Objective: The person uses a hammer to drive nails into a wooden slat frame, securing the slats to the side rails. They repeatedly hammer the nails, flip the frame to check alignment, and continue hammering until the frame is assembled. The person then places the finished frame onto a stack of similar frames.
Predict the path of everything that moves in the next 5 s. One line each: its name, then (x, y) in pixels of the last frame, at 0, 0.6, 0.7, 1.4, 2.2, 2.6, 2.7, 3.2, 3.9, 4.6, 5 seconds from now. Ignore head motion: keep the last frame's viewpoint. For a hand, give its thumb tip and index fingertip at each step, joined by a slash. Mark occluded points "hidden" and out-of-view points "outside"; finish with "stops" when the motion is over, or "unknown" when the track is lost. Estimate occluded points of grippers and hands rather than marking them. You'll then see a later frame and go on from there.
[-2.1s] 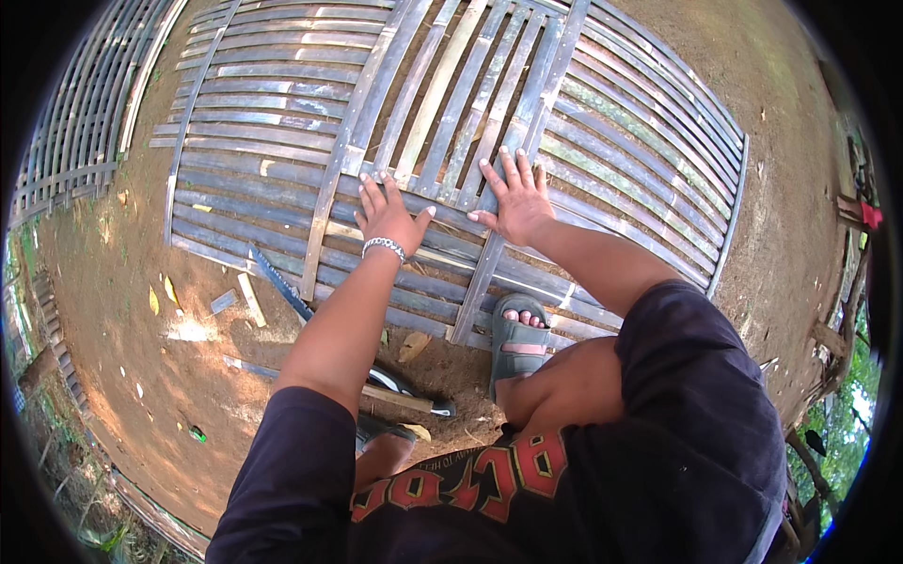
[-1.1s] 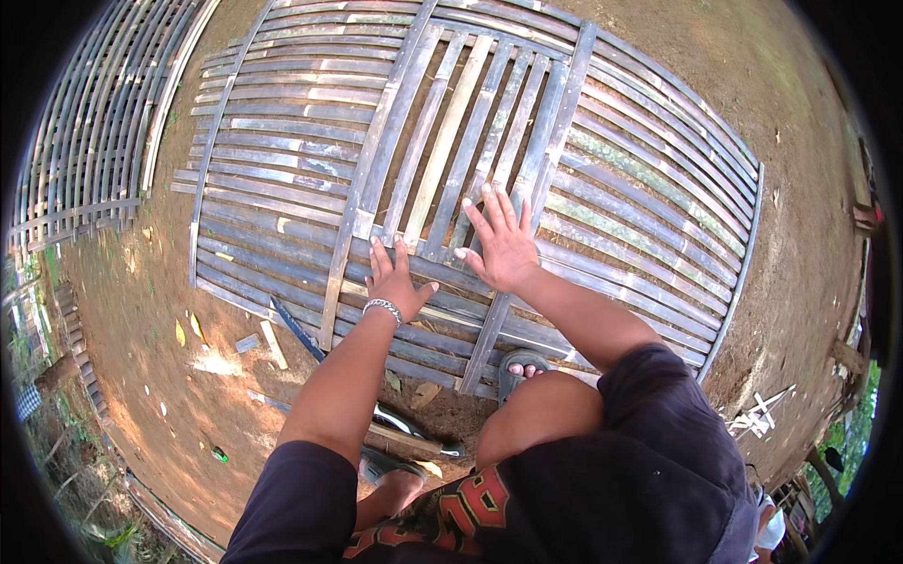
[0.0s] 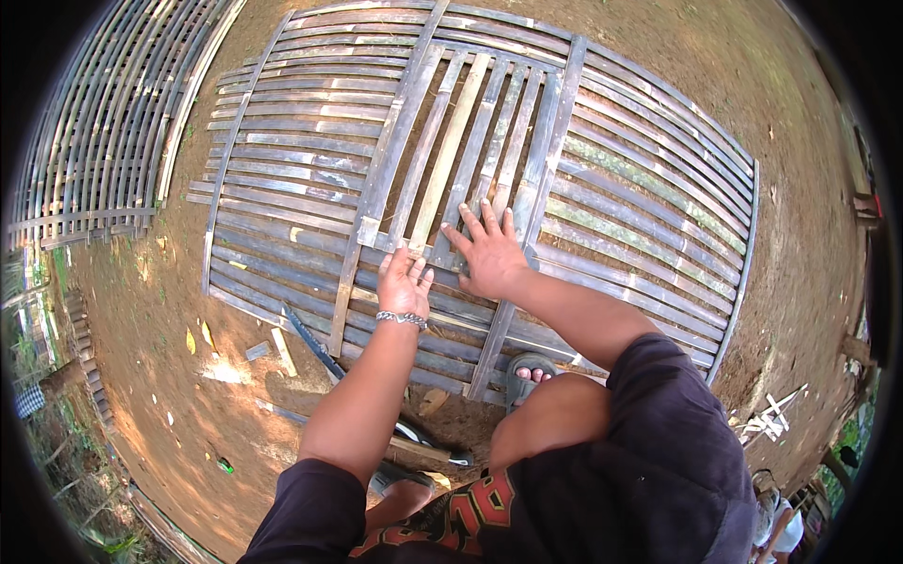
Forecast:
small bamboo slat frame: (463, 145) (499, 55) (532, 61) (463, 156) (459, 153) (457, 167) (457, 167) (457, 167) (455, 159) (460, 163) (463, 168)
left hand: (398, 244)/(399, 246) (260, 233)/(307, 199) (278, 259)/(313, 236) (445, 336)/(449, 329) (440, 354)/(437, 345) (444, 354)/(441, 344) (450, 358)/(446, 348) (453, 363)/(449, 355) (440, 356)/(435, 347) stops
right hand: (465, 278)/(449, 226) (554, 80)/(584, 50) (579, 40)/(604, 23) (488, 278)/(492, 243) (486, 271)/(465, 233) (477, 292)/(471, 254) (486, 291)/(481, 255) (459, 271)/(442, 233) (465, 268)/(445, 233) (467, 276)/(449, 224) (466, 268)/(434, 221)

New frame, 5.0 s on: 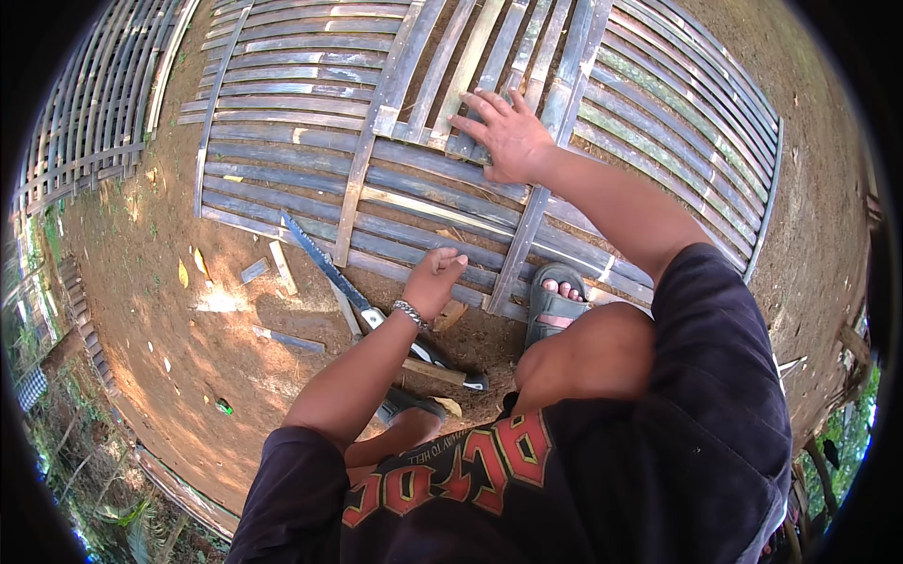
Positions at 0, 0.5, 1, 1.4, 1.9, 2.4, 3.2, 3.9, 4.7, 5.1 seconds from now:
small bamboo slat frame: (487, 65) (486, 64) (486, 64) (486, 64) (486, 64) (486, 64) (486, 64) (488, 46) outside (647, 13)
left hand: (462, 259)/(453, 253) (462, 255)/(454, 248) (467, 256)/(459, 253) (462, 249)/(454, 246) (469, 259)/(459, 255) (455, 278)/(448, 276) (451, 262)/(443, 261) (458, 257)/(450, 253) (448, 279)/(444, 274) (401, 362)/(408, 350)
right hand: (490, 166)/(456, 113) (479, 153)/(458, 96) (477, 181)/(446, 139) (487, 176)/(457, 138) (281, 87)/(267, 38) (347, 83)/(345, 44) (444, 133)/(433, 91) (461, 165)/(431, 126) outside (791, 81)/(788, 100)

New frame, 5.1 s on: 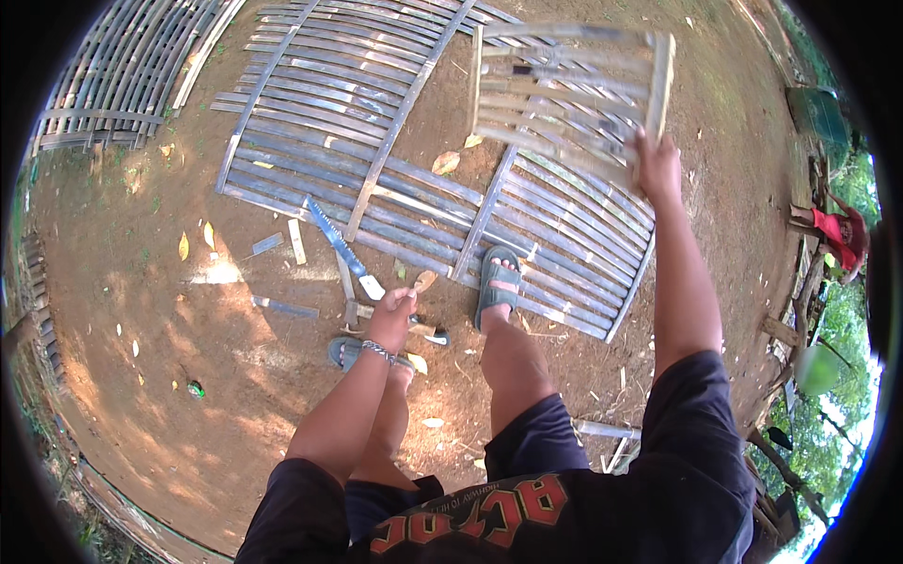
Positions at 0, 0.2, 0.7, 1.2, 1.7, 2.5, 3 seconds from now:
small bamboo slat frame: (567, 99) (513, 263) (458, 444) (515, 498) (497, 489) (507, 428) (429, 352)
left hand: (408, 292)/(408, 291) (329, 299)/(319, 290) (332, 411)/(308, 402) (416, 467)/(396, 451) (397, 424)/(368, 399) (481, 413)/(469, 420) (412, 355)/(393, 332)
right hand: (633, 129)/(639, 138) (625, 320)/(616, 315) (552, 442)/(551, 430) (558, 484)/(556, 473) (529, 504)/(524, 490) (471, 503)/(498, 475) (459, 509)/(444, 509)

